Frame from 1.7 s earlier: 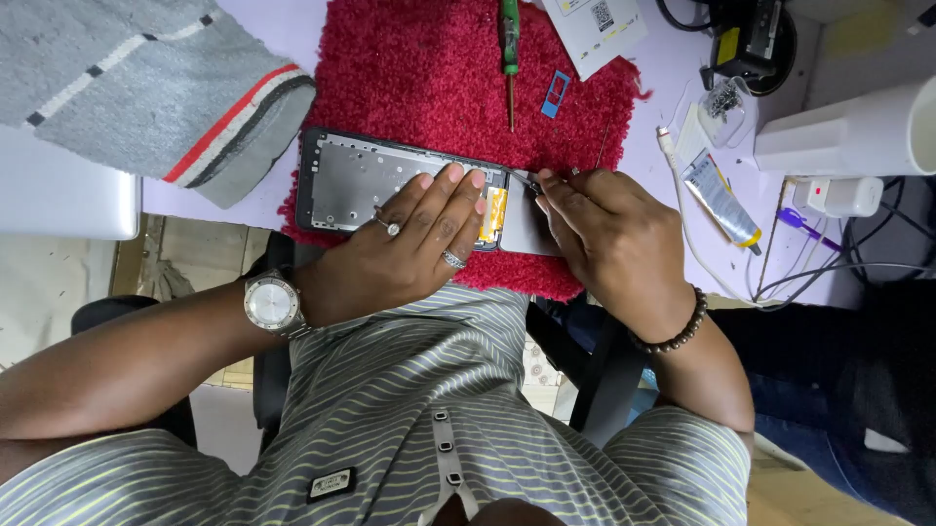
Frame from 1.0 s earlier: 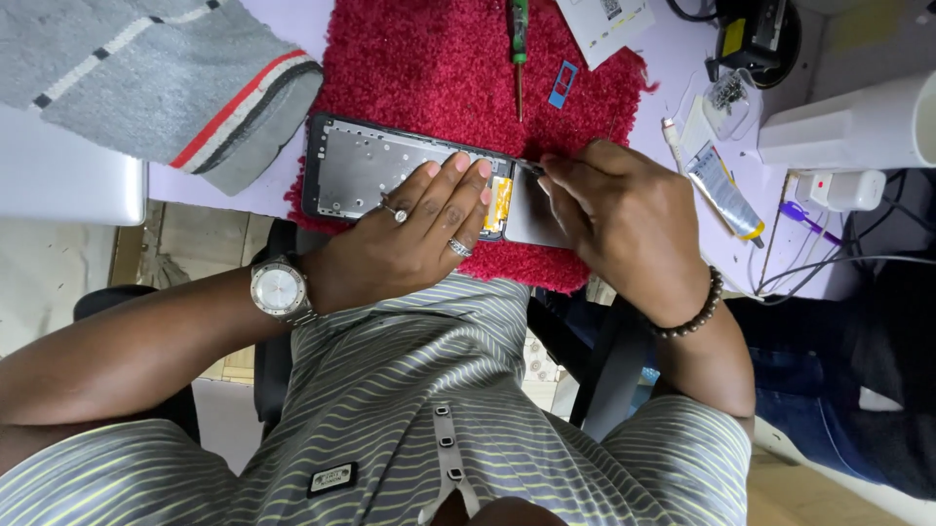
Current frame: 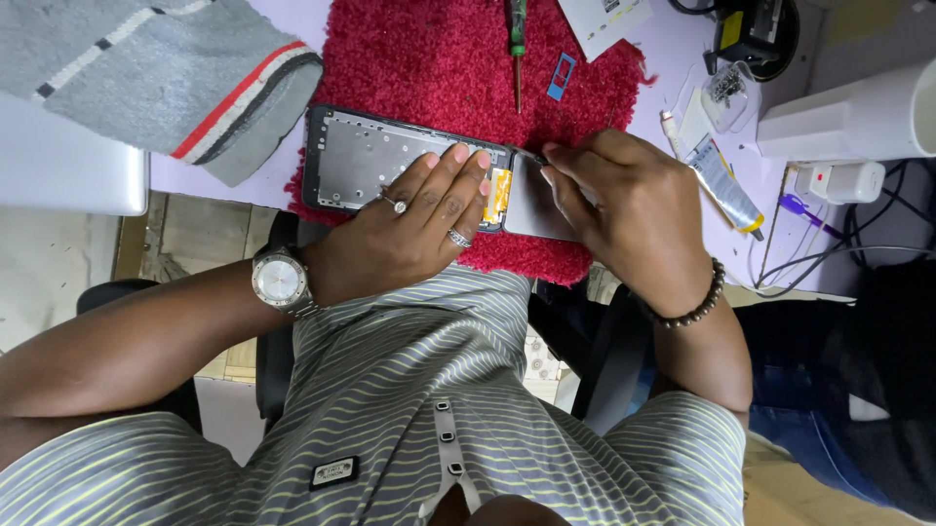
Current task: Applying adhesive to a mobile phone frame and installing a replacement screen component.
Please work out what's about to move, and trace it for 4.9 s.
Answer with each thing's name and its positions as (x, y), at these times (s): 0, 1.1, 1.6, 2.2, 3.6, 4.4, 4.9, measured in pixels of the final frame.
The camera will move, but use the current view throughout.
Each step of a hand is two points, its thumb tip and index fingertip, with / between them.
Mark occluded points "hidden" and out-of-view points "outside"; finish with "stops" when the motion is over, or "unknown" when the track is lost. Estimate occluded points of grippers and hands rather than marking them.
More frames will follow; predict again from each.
yellow glue tube: (724, 186) (724, 186) (724, 186) (752, 200) (341, 340) (325, 331) (316, 299)
left hand: (472, 227)/(490, 178) (466, 228)/(489, 181) (461, 217)/(483, 191) (471, 282)/(486, 218) (380, 333)/(387, 292) (370, 329)/(393, 299) (351, 312)/(362, 274)
right hand: (551, 168)/(548, 151) (534, 2)/(581, 43) unknown

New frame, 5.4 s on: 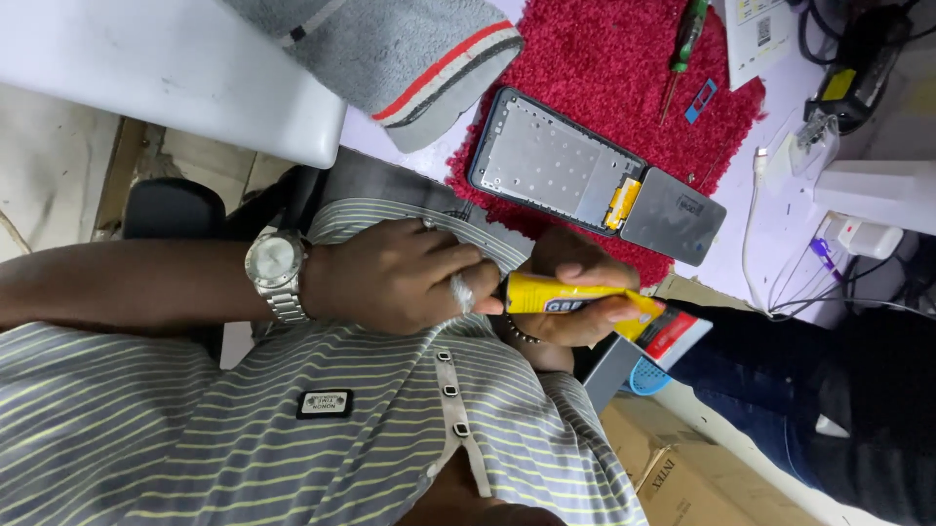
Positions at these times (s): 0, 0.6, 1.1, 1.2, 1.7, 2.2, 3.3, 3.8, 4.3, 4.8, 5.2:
yellow glue tube: (588, 304) (587, 287) (489, 149) (483, 130) (486, 112) (489, 115) (498, 111) (509, 118) (513, 124) (528, 134) (535, 136)
left hand: (491, 299)/(498, 273) (466, 328)/(466, 308) (463, 335)/(458, 318) (465, 336)/(444, 323) (464, 339)/(433, 326) (465, 343)/(424, 327) (463, 344)/(436, 324) (459, 348)/(425, 324) stops
right hand: (632, 317)/(570, 283) (650, 318)/(590, 283) (622, 214)/(585, 172) (620, 195)/(586, 164) (619, 186)/(579, 161) (615, 186)/(574, 165) (617, 186)/(578, 169) (614, 179)/(568, 163) (614, 181)/(567, 167) (609, 186)/(597, 164) (608, 185)/(591, 166)

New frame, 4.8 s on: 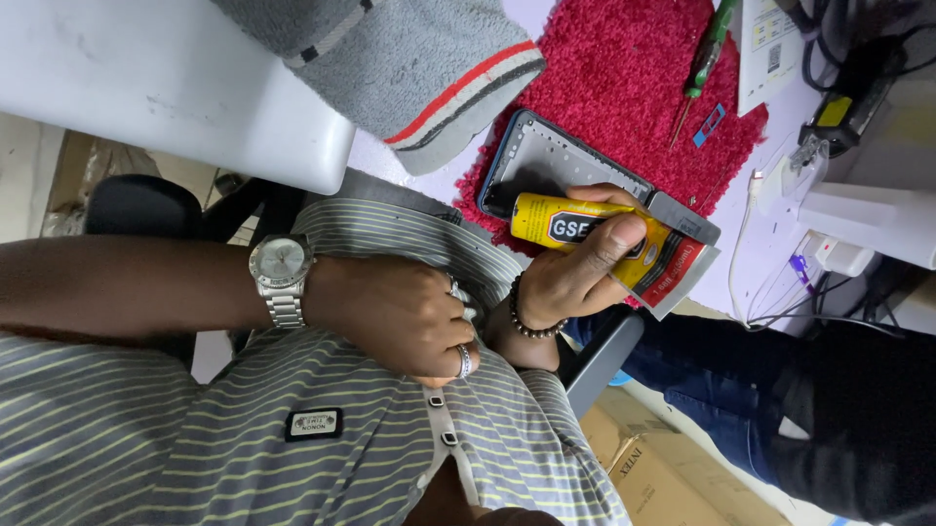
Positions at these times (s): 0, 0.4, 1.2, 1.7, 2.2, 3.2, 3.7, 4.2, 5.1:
yellow glue tube: (600, 234) (600, 236) (597, 237) (596, 236) (598, 237) (606, 240) (609, 242) (614, 246) (620, 250)
right hand: (627, 226)/(614, 200) (627, 226)/(609, 203) (626, 223)/(603, 203) (623, 221)/(606, 204) (633, 220)/(616, 202) (647, 224)/(610, 211) (649, 227)/(620, 214) (653, 230)/(620, 219) (659, 234)/(629, 221)

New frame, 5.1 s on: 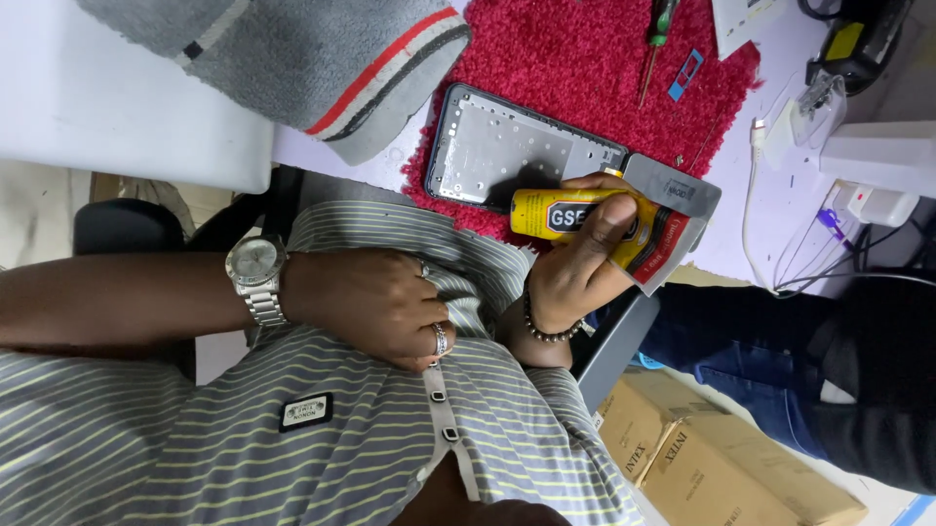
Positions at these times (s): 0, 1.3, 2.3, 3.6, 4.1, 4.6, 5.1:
yellow glue tube: (594, 221) (606, 229) (615, 234) (632, 242) (644, 242) (648, 243) (654, 242)
left hand: (441, 363)/(402, 332) (442, 360)/(399, 330) (441, 359)/(400, 329) (441, 351)/(398, 323) (439, 349)/(397, 319) (437, 344)/(395, 316) (435, 340)/(394, 312)
right hand: (632, 198)/(601, 189) (646, 207)/(612, 197) (656, 215)/(625, 208) (671, 224)/(645, 212) (686, 222)/(649, 212) (687, 226)/(653, 217) (693, 226)/(658, 218)

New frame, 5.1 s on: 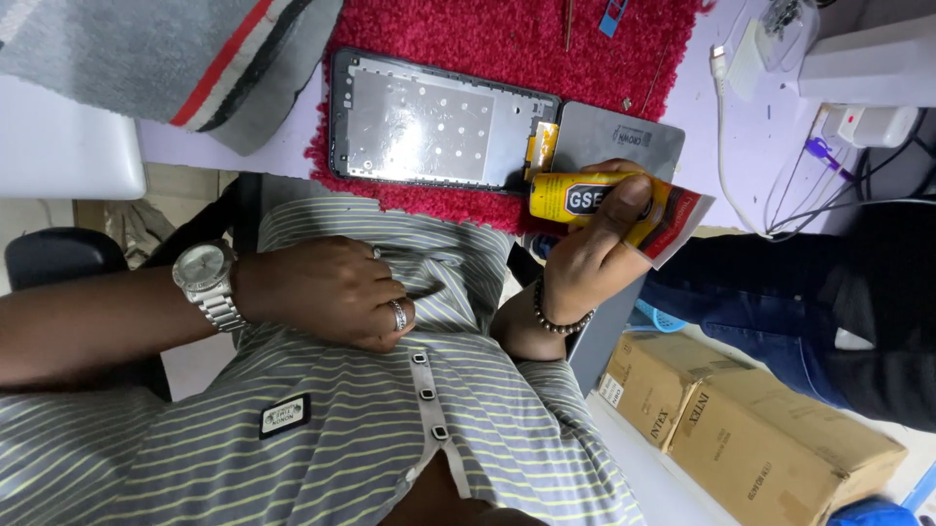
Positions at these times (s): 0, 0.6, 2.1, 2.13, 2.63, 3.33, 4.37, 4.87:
yellow glue tube: (610, 203) (620, 205) (489, 70) (485, 71) (483, 64) (308, 315) (315, 230) (318, 224)
left hand: (403, 336)/(358, 312) (401, 333)/(357, 309) (396, 330)/(358, 325) (395, 330)/(358, 324) (394, 334)/(355, 324) (221, 354)/(324, 229) (386, 216)/(311, 103) (375, 201)/(320, 110)
right hand: (647, 179)/(612, 176) (661, 178)/(624, 177) (490, 47)/(509, 51) (481, 48)/(499, 52) (488, 52)/(506, 41) (360, 315)/(350, 279) unknown

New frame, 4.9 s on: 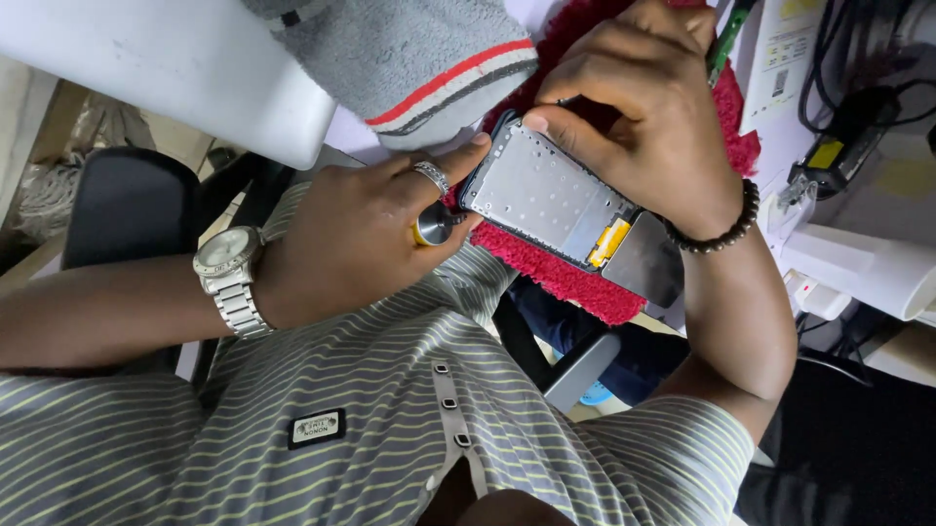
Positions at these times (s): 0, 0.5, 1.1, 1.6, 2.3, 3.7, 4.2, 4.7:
thin metal pry tool: hidden (572, 90) (525, 114) (528, 118) (517, 119) (603, 71) (678, 121) (654, 123)
left hand: (481, 224)/(483, 136) (480, 222)/(483, 138) (482, 221)/(488, 124) (478, 218)/(494, 129) (478, 216)/(493, 131) (488, 265)/(465, 116) unknown
right hand: (521, 109)/(545, 110) (521, 101)/(550, 103) (537, 94)/(532, 108) (533, 100)/(529, 106) (543, 90)/(519, 105) (610, 81)/(617, 76) (675, 142)/(673, 108) (677, 116)/(684, 122)

